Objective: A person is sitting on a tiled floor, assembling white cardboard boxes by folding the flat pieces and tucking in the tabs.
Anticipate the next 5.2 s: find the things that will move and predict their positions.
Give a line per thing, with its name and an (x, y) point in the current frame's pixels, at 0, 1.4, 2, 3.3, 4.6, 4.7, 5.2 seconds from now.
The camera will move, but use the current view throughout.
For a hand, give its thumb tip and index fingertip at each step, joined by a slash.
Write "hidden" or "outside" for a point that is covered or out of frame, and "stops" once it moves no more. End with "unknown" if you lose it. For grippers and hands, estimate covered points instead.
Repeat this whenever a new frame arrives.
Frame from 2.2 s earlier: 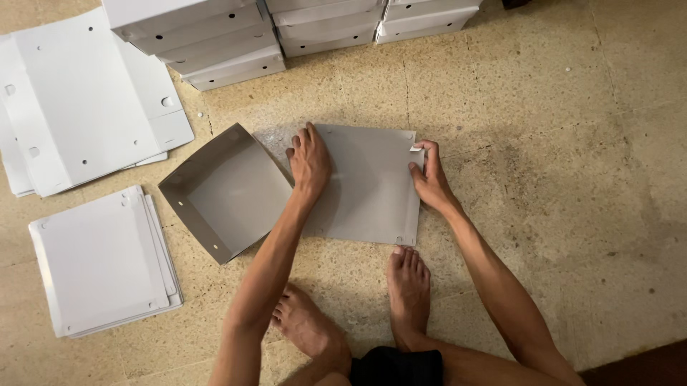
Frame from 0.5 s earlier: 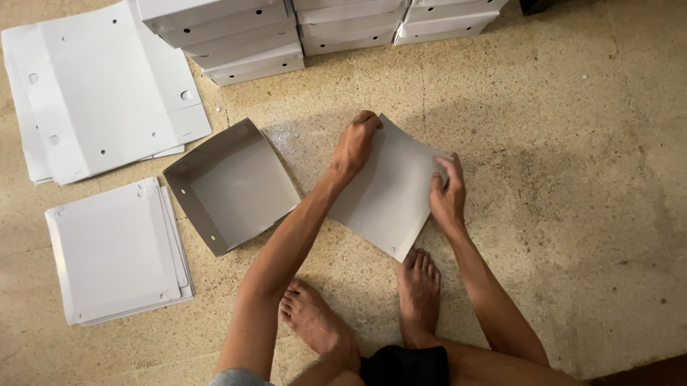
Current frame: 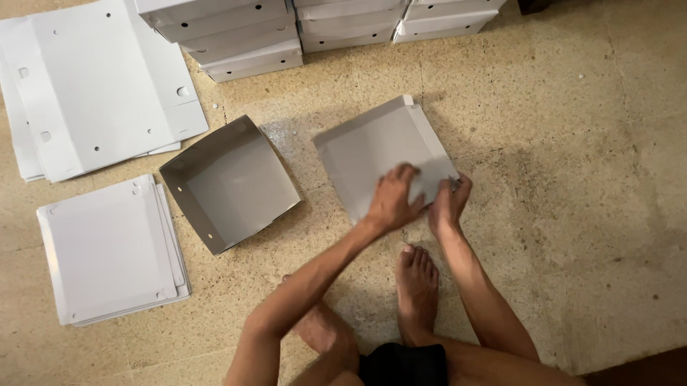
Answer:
shallow cardboard box lid: (384, 163) (344, 158) (337, 155) (325, 159) (351, 208) (349, 210) (343, 215)
left hand: (421, 199)/(420, 173) (393, 205)/(392, 204) (386, 202)/(387, 199) (379, 206)/(378, 204) (408, 151)/(403, 152) (403, 157)/(400, 154) (389, 168)/(384, 165)
right hand: (440, 177)/(457, 166) (398, 199)/(394, 200) (388, 196)/(388, 200) (386, 197)/(379, 205) (410, 171)/(402, 171) (410, 171)/(401, 169) (395, 171)/(393, 171)

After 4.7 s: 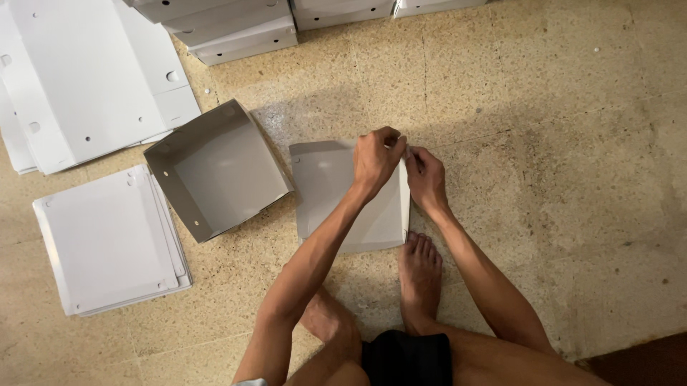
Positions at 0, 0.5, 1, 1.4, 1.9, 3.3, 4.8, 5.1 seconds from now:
shallow cardboard box lid: (349, 196) (342, 202) (340, 203) (339, 205) (339, 204) (336, 206) (360, 159) (357, 157)
left hand: (405, 140)/(401, 137) (390, 152)/(384, 149) (393, 158)/(390, 153) (387, 163)/(386, 158) (388, 164)/(388, 159) (386, 166)/(388, 166) (354, 215)/(331, 200) (335, 225)/(321, 208)
right hand: (411, 155)/(402, 152) (395, 155)/(394, 155) (393, 155)/(394, 156) (392, 159)/(391, 161) (393, 160)/(392, 162) (389, 161)/(385, 164) (417, 203)/(416, 200) (414, 203)/(413, 200)

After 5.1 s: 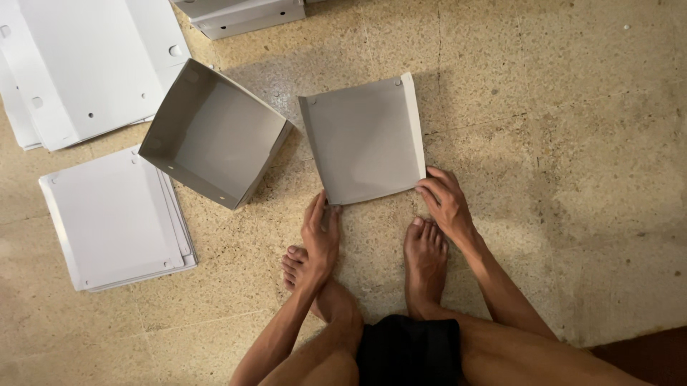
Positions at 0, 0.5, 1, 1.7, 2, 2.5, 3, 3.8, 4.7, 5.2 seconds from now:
shallow cardboard box lid: (363, 139) (362, 134) (362, 135) (364, 133) (393, 121) (360, 115) (362, 115) (359, 124) (347, 125) (348, 127)
left hand: (338, 209)/(325, 191) (334, 203)/(331, 192) (335, 201)/(331, 192) (335, 198)/(330, 188) (334, 190)/(323, 181) (329, 188)/(307, 176) (388, 189)/(384, 188) (374, 192)/(365, 183) (370, 185)/(368, 188) (378, 185)/(377, 185)
right hand: (420, 189)/(418, 186) (419, 183)/(418, 180) (418, 181)/(417, 181) (419, 183)/(417, 179) (413, 196)/(415, 186) (428, 195)/(430, 180) (408, 186)/(404, 183) (383, 184)/(380, 193) (374, 189)/(372, 192) (380, 185)/(375, 187)

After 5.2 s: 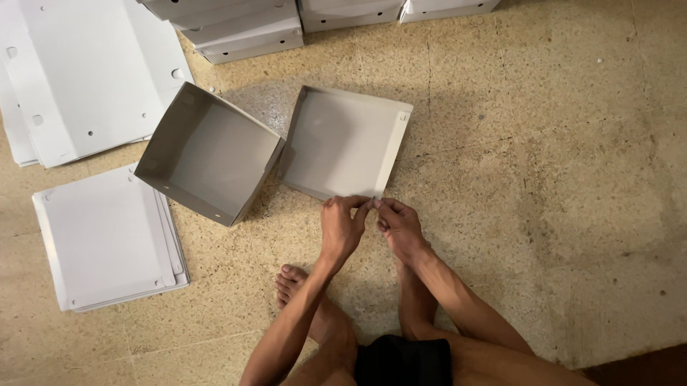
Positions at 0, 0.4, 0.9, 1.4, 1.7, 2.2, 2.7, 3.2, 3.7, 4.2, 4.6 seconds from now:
shallow cardboard box lid: (345, 146) (344, 138) (343, 137) (344, 137) (344, 138) (359, 143) (390, 163) (394, 164) (397, 165) (395, 161) (381, 151)
left hand: (373, 202)/(372, 202) (370, 198)/(373, 193) (368, 198)/(371, 193) (373, 199)/(372, 194) (372, 200)/(374, 195) (369, 213)/(373, 210) (354, 222)/(354, 216) (351, 218)/(349, 215) (348, 217)/(351, 208) (351, 217)/(353, 209) (353, 222)/(350, 218)
right hand: (375, 201)/(371, 203) (375, 194)/(374, 197) (374, 196)/(375, 198) (373, 195)/(372, 199) (383, 194)/(374, 202) (378, 210)/(378, 200) (360, 220)/(361, 220) (355, 214)/(358, 214) stops

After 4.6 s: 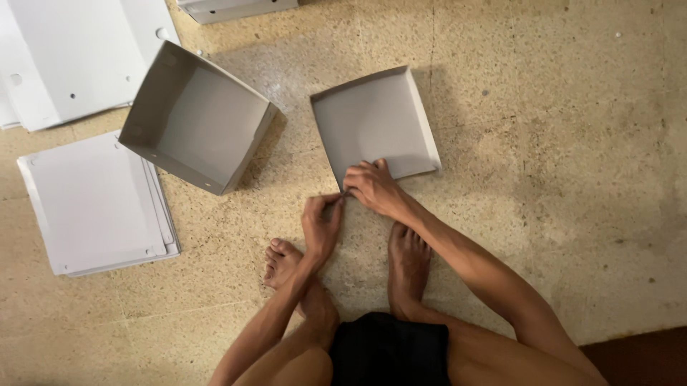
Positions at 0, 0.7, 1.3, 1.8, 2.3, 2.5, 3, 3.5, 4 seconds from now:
shallow cardboard box lid: (375, 128) (365, 148) (359, 157) (349, 171) (339, 172) (336, 172) stops
left hand: (343, 200)/(340, 196) (414, 125)/(420, 117) (414, 112)/(419, 111) (397, 107)/(400, 110) (388, 126)/(388, 116) (381, 124)/(372, 119) (381, 125)/(383, 123) (384, 130)/(382, 125) (380, 131)/(382, 128)
right hand: (349, 190)/(349, 191) (428, 154)/(435, 148) (420, 132)/(419, 133) (399, 129)/(400, 130) (391, 134)/(389, 129) (386, 131)/(382, 128) (381, 126)/(378, 130) (382, 128)/(380, 131) (387, 133)/(380, 135)

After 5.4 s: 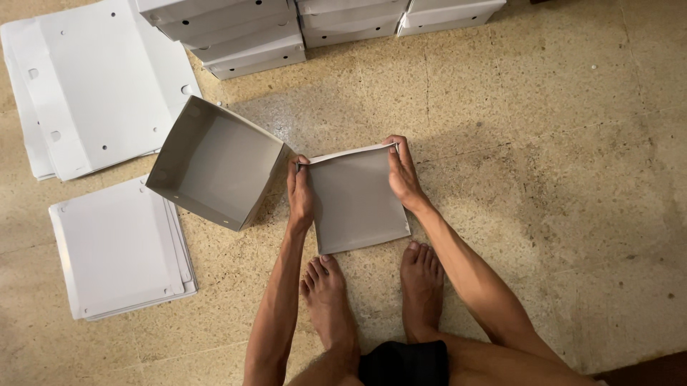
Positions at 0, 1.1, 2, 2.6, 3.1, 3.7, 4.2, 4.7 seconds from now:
shallow cardboard box lid: (357, 198) (357, 202) (361, 180) (358, 179) (358, 179) (361, 182) (364, 198) (366, 201)
left hand: (300, 165)/(307, 161) (305, 170)/(309, 169) (331, 218)/(302, 191) (335, 234)/(322, 216) (336, 234)/(321, 216) (314, 163)/(301, 126) (311, 166)/(320, 154) (311, 165)/(320, 166)
right hand: (395, 147)/(382, 143) (390, 155)/(387, 154) (429, 183)/(431, 165) (406, 218)/(408, 201) (407, 221)/(409, 203) (388, 139)/(386, 122) (400, 148)/(389, 136) (400, 151)/(392, 152)

